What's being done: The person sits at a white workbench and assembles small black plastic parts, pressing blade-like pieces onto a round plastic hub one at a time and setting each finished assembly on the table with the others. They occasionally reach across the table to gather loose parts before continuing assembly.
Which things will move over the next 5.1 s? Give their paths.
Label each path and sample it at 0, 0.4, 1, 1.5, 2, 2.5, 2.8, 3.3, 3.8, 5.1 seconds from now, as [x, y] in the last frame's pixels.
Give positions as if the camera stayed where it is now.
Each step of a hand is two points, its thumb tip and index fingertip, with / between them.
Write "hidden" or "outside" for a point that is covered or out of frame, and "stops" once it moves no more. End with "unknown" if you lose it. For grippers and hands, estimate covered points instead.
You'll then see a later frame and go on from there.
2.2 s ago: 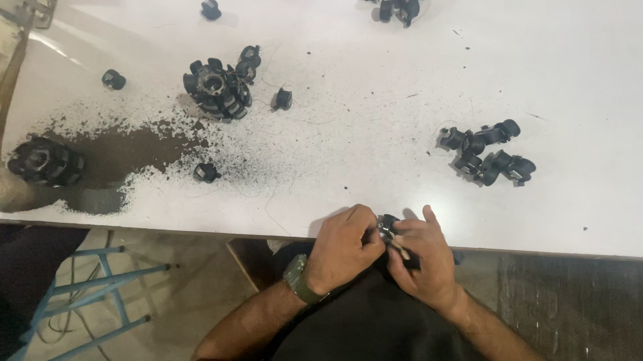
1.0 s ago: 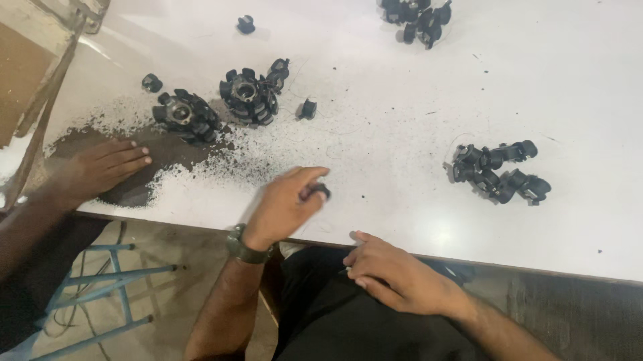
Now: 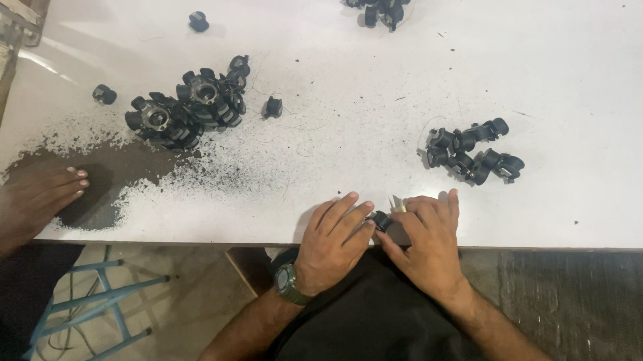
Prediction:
small knife with cream taped handle: [399, 207] [394, 249] [403, 254] [405, 249] [398, 243] [417, 217] [421, 219] [426, 222] [432, 222] [440, 220]
small black plastic bobbin: [380, 221] [379, 225] [389, 227] [393, 224] [393, 230] [398, 230] [406, 233] [414, 237] [420, 236] [437, 239]
left hand: [368, 237]/[370, 224] [369, 240]/[368, 231] [380, 246]/[381, 238] [385, 237]/[383, 231] [383, 241]/[384, 231] [379, 238]/[379, 227] [389, 240]/[387, 231] [395, 244]/[395, 236] [397, 244]/[399, 240] [411, 250]/[411, 236]
right hand: [381, 237]/[392, 215] [390, 251]/[393, 242] [395, 250]/[397, 240] [400, 253]/[404, 247] [399, 252]/[398, 246] [403, 245]/[407, 222] [407, 247]/[413, 225] [413, 250]/[419, 229] [416, 250]/[423, 228] [427, 254]/[433, 228]

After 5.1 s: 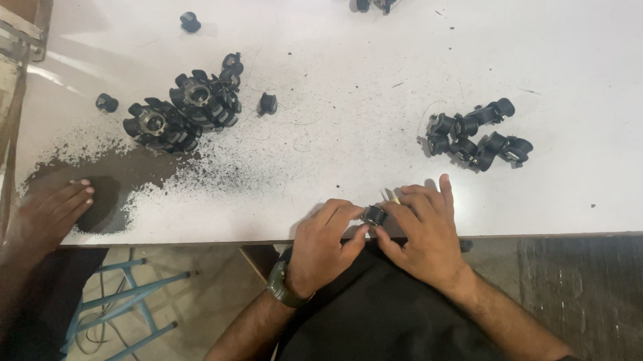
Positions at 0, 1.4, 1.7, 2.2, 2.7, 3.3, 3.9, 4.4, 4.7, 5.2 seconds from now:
small knife with cream taped handle: [392, 198] [392, 205] [395, 194] [371, 162] [384, 124] [480, 39] [265, 203] [312, 174] [320, 179] [339, 179]
small black plastic bobbin: [437, 144] [437, 144] [437, 144] [437, 144] [400, 146] hidden hidden hidden hidden hidden
small black plastic bobbin: [375, 215] [372, 226] [264, 207] outside outside [30, 191] hidden hidden hidden hidden
small black plastic bobbin: [267, 104] [267, 104] [267, 104] [267, 104] [267, 104] [267, 104] [259, 101] [319, 199] [325, 199] [342, 192]
bunch of black plastic bobbins: [478, 136] [478, 136] [478, 136] [478, 136] [417, 142] [483, 69] [420, 51] stops
left hand: [361, 228]/[360, 214] [369, 242]/[366, 210] [296, 200]/[290, 180] outside [67, 184]/[43, 181] [239, 175]/[231, 164] [259, 95]/[244, 87] [303, 181]/[311, 187] [309, 179]/[316, 191] [297, 202]/[296, 181]
right hand: [382, 231]/[384, 205] [384, 235]/[385, 212] [385, 226]/[387, 195] [365, 189]/[365, 165] [376, 175]/[376, 132] [452, 92]/[466, 60] [277, 244]/[267, 215] [318, 207]/[313, 185] [322, 211]/[320, 188] [332, 204]/[336, 186]

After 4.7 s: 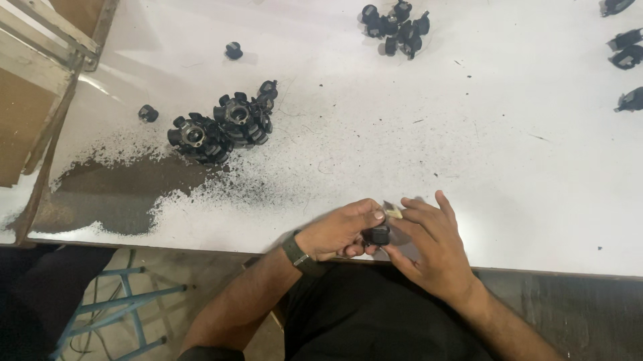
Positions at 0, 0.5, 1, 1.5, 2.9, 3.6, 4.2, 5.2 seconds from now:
small knife with cream taped handle: [393, 212] [413, 213] [418, 217] [406, 251] [397, 248] [418, 219] [409, 222] [402, 258]
small black plastic bobbin: [377, 235] [397, 227] [392, 232] [394, 230] [389, 228] [392, 231] [392, 236] [394, 240]
left hand: [379, 209]/[384, 225] [368, 236]/[368, 211] [383, 243]/[383, 232] [382, 240]/[382, 231] [377, 237]/[379, 228] [377, 230]/[376, 215] [380, 245]/[378, 240] [381, 245]/[374, 243]
right hand: [390, 250]/[395, 222] [402, 243]/[410, 222] [404, 246]/[415, 229] [401, 253]/[408, 241] [394, 247]/[393, 242] [407, 248]/[411, 227] [392, 249]/[401, 231] [396, 258]/[402, 251]

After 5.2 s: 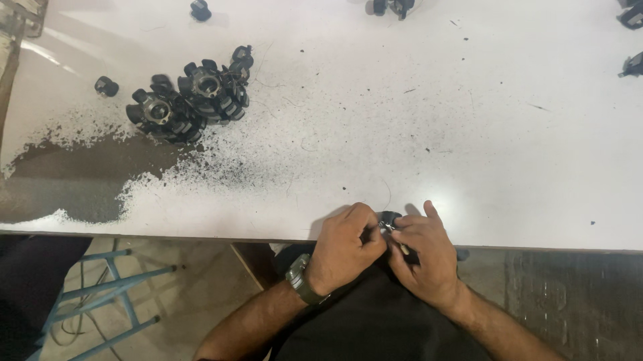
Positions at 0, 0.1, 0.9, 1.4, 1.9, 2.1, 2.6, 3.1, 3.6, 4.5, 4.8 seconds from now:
small knife with cream taped handle: [399, 243] [398, 243] [460, 181] [408, 194] [424, 202] [435, 207] [398, 228] [389, 236] [388, 231] stops
small black plastic bobbin: [389, 222] [390, 221] [534, 39] stops
round black stator with metal hub: [206, 85] [206, 85] [202, 85] [256, 119] [274, 152] [340, 207] [370, 219] [363, 219] [363, 216] [361, 227] [361, 226]
round black stator with metal hub: [214, 96] [214, 96] [214, 94] [268, 126] [286, 155] stops
round black stator with metal hub: [220, 105] [220, 105] [220, 103] [272, 133] [288, 162] [285, 167] stops
left hand: [376, 230]/[369, 228] [376, 230]/[369, 228] [233, 109]/[174, 73] [276, 143]/[246, 85] [293, 179]/[269, 98] [341, 233]/[369, 170] [373, 226]/[372, 206] [362, 222]/[361, 212] [364, 220]/[359, 216] [361, 221]/[361, 201] [354, 218]/[353, 210]
right hand: [393, 242]/[399, 235] [392, 241]/[397, 233] [460, 187]/[470, 178] [409, 203]/[413, 187] [423, 209]/[431, 192] [433, 215]/[444, 201] [392, 231]/[401, 218] [381, 231]/[384, 220] stops

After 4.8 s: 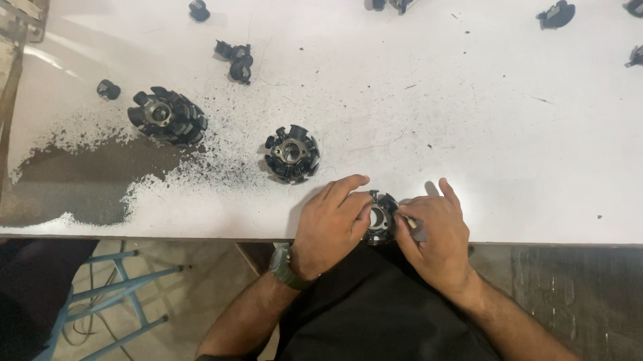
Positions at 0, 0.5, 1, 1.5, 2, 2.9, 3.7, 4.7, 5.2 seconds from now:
small knife with cream taped handle: [409, 221] [403, 233] [401, 234] [399, 218] [492, 157] [388, 214] [389, 213] [397, 214] [392, 209]
round black stator with metal hub: [376, 218] [378, 224] [371, 223] [370, 229] [477, 153] [461, 157] stops
round black stator with metal hub: [291, 151] [291, 151] [291, 151] [291, 151] [336, 178] [364, 206] [364, 202] [363, 208] [361, 210]
left hand: [368, 210]/[367, 200] [371, 211]/[371, 198] [364, 221]/[363, 210] [357, 216]/[351, 207] [359, 207]/[334, 130] [360, 205]/[358, 196] [363, 203]/[358, 196] [352, 199]/[343, 180] [353, 214]/[354, 200]
right hand: [399, 218]/[403, 210] [393, 228]/[396, 220] [389, 227]/[392, 220] [395, 221]/[395, 214] [487, 161]/[500, 157] [383, 212]/[383, 201] [383, 212]/[383, 203] [390, 211]/[393, 203] [384, 210]/[385, 199]

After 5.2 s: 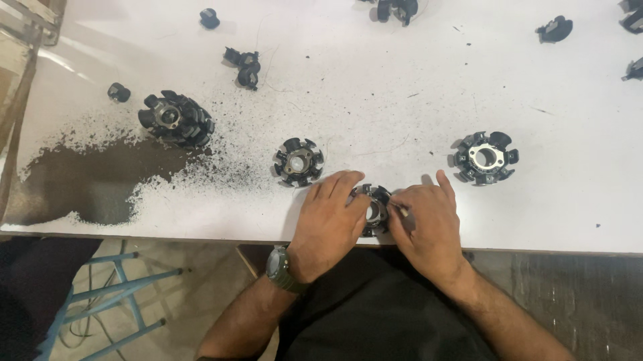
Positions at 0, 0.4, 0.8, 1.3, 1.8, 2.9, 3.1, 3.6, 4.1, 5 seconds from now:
small knife with cream taped handle: [401, 210] [396, 228] [396, 230] [382, 224] [493, 178] [388, 223] [386, 222] [391, 219] [381, 219] [395, 217]
round black stator with metal hub: [370, 211] [375, 220] [373, 220] [372, 221] [475, 179] [482, 176] stops
round black stator with metal hub: [297, 162] [297, 162] [297, 162] [297, 162] [343, 188] [364, 215] [362, 215] [366, 213] [363, 214] [364, 221]
left hand: [362, 213]/[364, 200] [365, 210]/[363, 202] [360, 223]/[361, 208] [361, 228]/[359, 218] [364, 208]/[332, 145] [364, 216]/[361, 204] [361, 217]/[359, 206] [364, 213]/[359, 208] [361, 213]/[356, 210] [359, 214]/[357, 196]
right hand: [393, 210]/[395, 199] [387, 227]/[389, 219] [385, 226]/[388, 219] [383, 229]/[381, 221] [484, 176]/[493, 176] [383, 222]/[382, 212] [381, 222]/[379, 210] [383, 220]/[384, 208] [379, 222]/[376, 214] [386, 217]/[389, 207]

